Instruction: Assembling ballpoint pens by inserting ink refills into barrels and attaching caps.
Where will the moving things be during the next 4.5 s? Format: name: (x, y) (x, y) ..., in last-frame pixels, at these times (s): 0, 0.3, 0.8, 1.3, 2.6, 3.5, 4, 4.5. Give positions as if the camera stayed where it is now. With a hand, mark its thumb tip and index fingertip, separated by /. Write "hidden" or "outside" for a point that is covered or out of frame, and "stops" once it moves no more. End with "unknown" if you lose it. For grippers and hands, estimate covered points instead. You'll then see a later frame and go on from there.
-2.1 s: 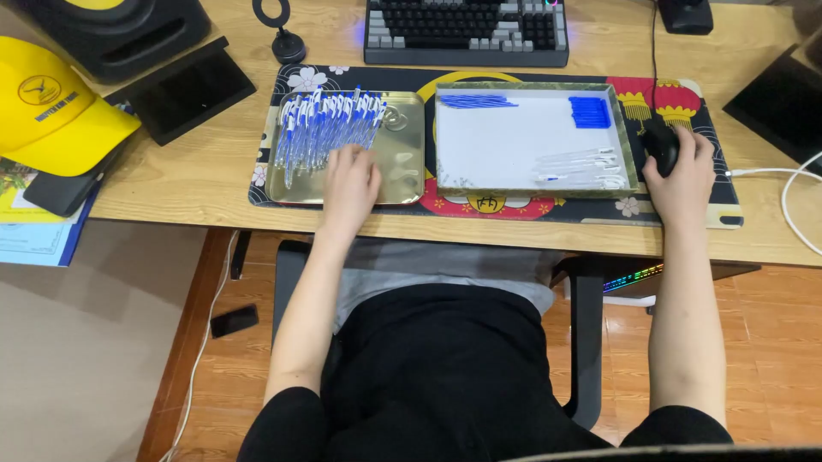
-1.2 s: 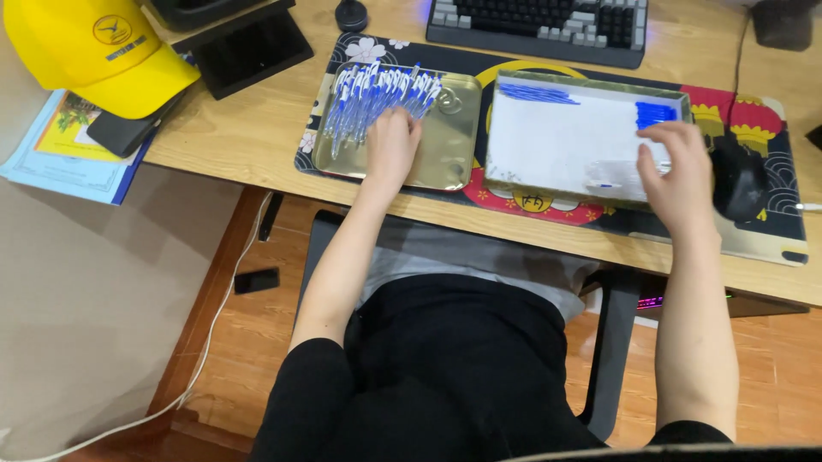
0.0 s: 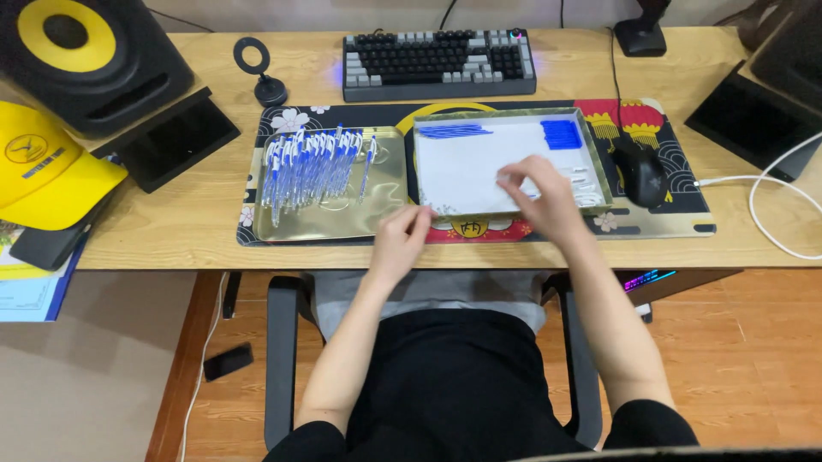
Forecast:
clear pen barrel with white clip: (516, 190) (424, 251) (432, 205) (425, 206) (422, 214) (434, 248) stops
left hand: (428, 211)/(437, 216) (436, 213)/(448, 210) (432, 217)/(441, 212) (430, 218)/(438, 213) (422, 220)/(431, 209) (430, 256)/(440, 242) stops
right hand: (498, 184)/(494, 173) (428, 250)/(422, 251) (443, 194)/(436, 180) (434, 203)/(418, 192) (457, 185)/(451, 175) (461, 242)/(456, 236) stops

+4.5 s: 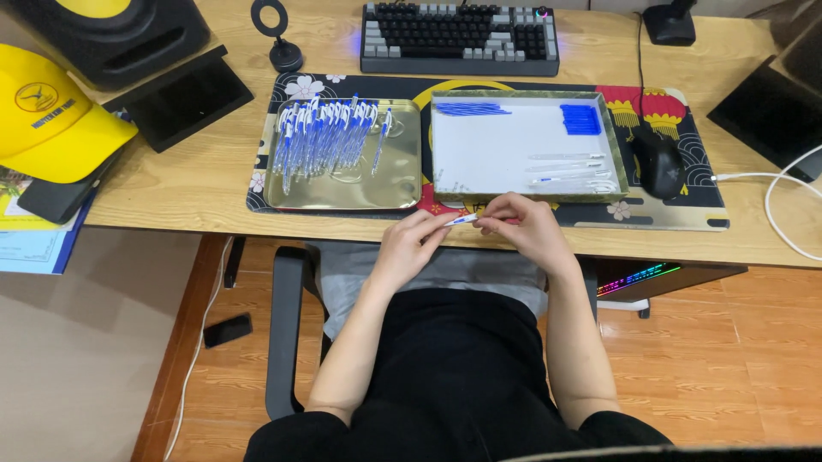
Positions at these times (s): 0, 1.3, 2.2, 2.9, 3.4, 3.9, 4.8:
clear pen barrel with white clip: (452, 222) (454, 206) (457, 208) (458, 207) (454, 205) (453, 207) (429, 203)
blue ink refill: hidden hidden hidden hidden hidden (480, 117) (472, 173)
black computer mouse: (659, 164) (648, 151) (652, 158) (658, 156) (663, 169) stops
left hand: (448, 230)/(458, 218) (455, 214)/(460, 200) (457, 217)/(462, 203) (457, 218)/(464, 201) (454, 218)/(458, 200) (453, 219)/(457, 204) (437, 213)/(433, 192)
right hand: (480, 224)/(477, 213) (642, 167)/(666, 142) (638, 170)/(677, 140) (648, 164)/(666, 142) (526, 129)/(524, 126) (495, 117)/(497, 113) (492, 171)/(476, 170)

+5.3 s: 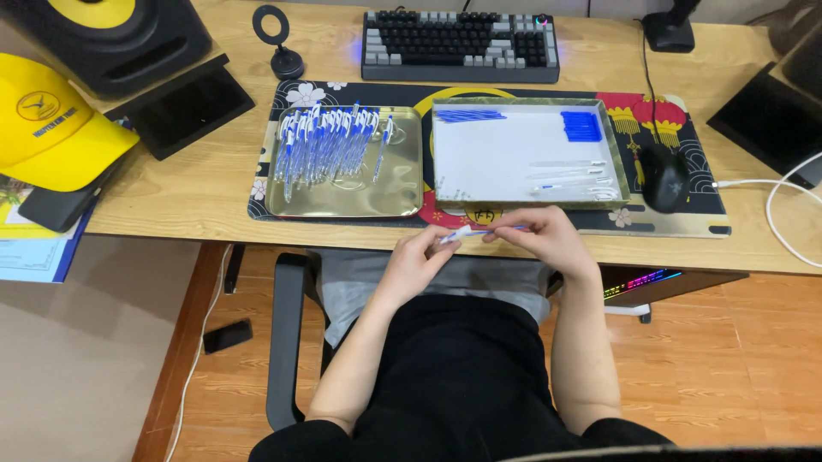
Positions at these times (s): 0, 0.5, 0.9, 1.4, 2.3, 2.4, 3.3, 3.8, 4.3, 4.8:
blue ink refill: (498, 231) (498, 244) (495, 220) (525, 220) (483, 225) hidden hidden hidden hidden hidden
left hand: (455, 252)/(453, 240) (457, 253)/(457, 248) (465, 252)/(470, 239) (467, 253)/(477, 235) (459, 251)/(463, 232) (457, 245)/(457, 225) (449, 237)/(450, 222) (451, 238)/(453, 223) (450, 237)/(451, 222) (444, 234)/(455, 208)
right hand: (492, 233)/(483, 227) (514, 243)/(505, 234) (484, 227)/(481, 212) (533, 220)/(539, 205) (495, 223)/(485, 208) (518, 194)/(498, 186) (448, 175)/(448, 172) (592, 147)/(589, 146) (586, 133)/(582, 128) (561, 126)/(559, 119)

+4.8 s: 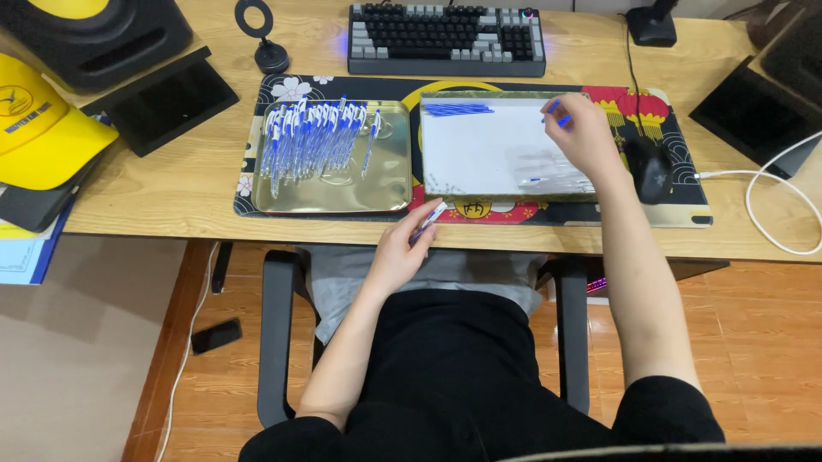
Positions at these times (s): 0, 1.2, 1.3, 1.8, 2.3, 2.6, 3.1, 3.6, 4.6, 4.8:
clear pen barrel with white clip: (426, 223) (426, 233) (429, 234) (438, 247) (432, 248) (432, 248) (433, 249) (434, 248) (441, 239) (440, 239)
blue pen plunger cap: (560, 117) (565, 150) (535, 170) (474, 232) (461, 234) (460, 233) (461, 234) (456, 235) (464, 229) (463, 229)
left hand: (433, 229)/(444, 202) (438, 232)/(448, 209) (438, 234)/(452, 212) (456, 242)/(464, 235) (456, 241)/(457, 235) (454, 244)/(452, 233) (456, 244)/(455, 234) (456, 244)/(455, 232) (450, 240)/(450, 232) (447, 239)/(449, 232)
right hand: (547, 120)/(546, 113) (565, 147)/(575, 128) (537, 167)/(545, 147) (477, 224)/(487, 215) (465, 226)/(464, 220) (469, 227)/(470, 216) (470, 228)/(474, 219) (459, 233)/(466, 226) (466, 228)/(471, 222) (465, 229)/(469, 224)

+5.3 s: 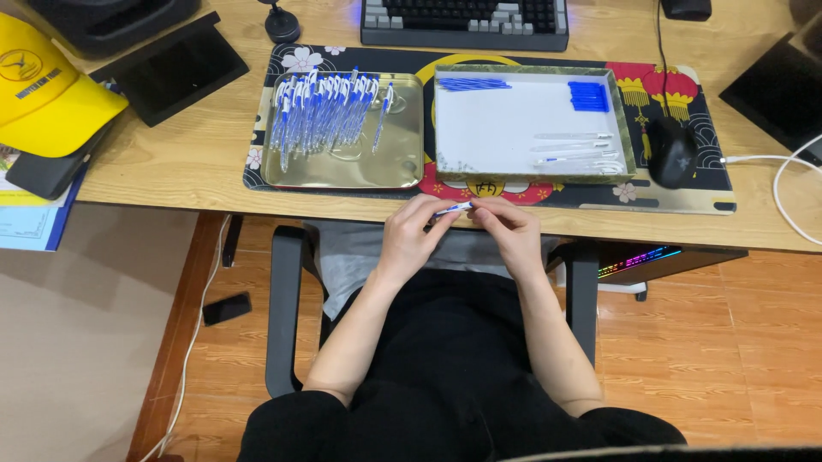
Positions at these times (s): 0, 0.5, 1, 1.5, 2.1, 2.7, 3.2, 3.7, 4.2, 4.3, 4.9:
clear pen barrel with white clip: (447, 210) (458, 215) (457, 217) (447, 198) (449, 200) (447, 202) (410, 185) (370, 98) (381, 99) hidden hidden
blue pen plunger cap: (471, 204) (485, 213) (483, 217) (475, 182) (406, 183) (409, 179) (385, 147) (376, 73) hidden hidden hidden
left hand: (458, 212)/(458, 203) (462, 219)/(461, 209) (463, 219)/(468, 205) (447, 206)/(450, 195) (447, 202)/(427, 176) (438, 198)/(412, 165) (414, 180)/(415, 173) (379, 89)/(370, 81) (392, 99)/(379, 95) (405, 107)/(388, 97) (328, 71)/(280, 49)
right hand: (472, 211)/(470, 204) (504, 201)/(465, 202) (493, 210)/(476, 207) (512, 197)/(484, 189) (469, 216)/(463, 204) (465, 222)/(459, 207) (487, 209)/(476, 188) (481, 210)/(471, 201) stops

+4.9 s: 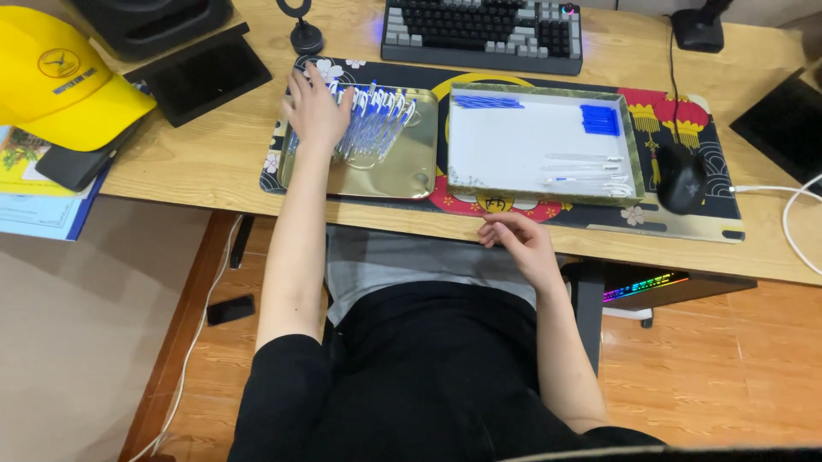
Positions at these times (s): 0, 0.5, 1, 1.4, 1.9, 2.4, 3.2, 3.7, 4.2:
left hand: (350, 85)/(306, 62) (376, 95)/(328, 78) (404, 97)/(365, 74) (411, 116)/(416, 86) (421, 112)/(413, 102) (435, 149)/(437, 120) (444, 149)/(445, 126) (447, 194)/(462, 188) (462, 217)/(477, 215)
right hand: (496, 225)/(482, 219) (497, 225)/(483, 220) (498, 224)/(484, 220) (500, 224)/(487, 221) (500, 223)/(487, 219) (506, 222)/(491, 217) (512, 219)/(497, 215) (576, 167)/(579, 157) (580, 172)/(579, 162)

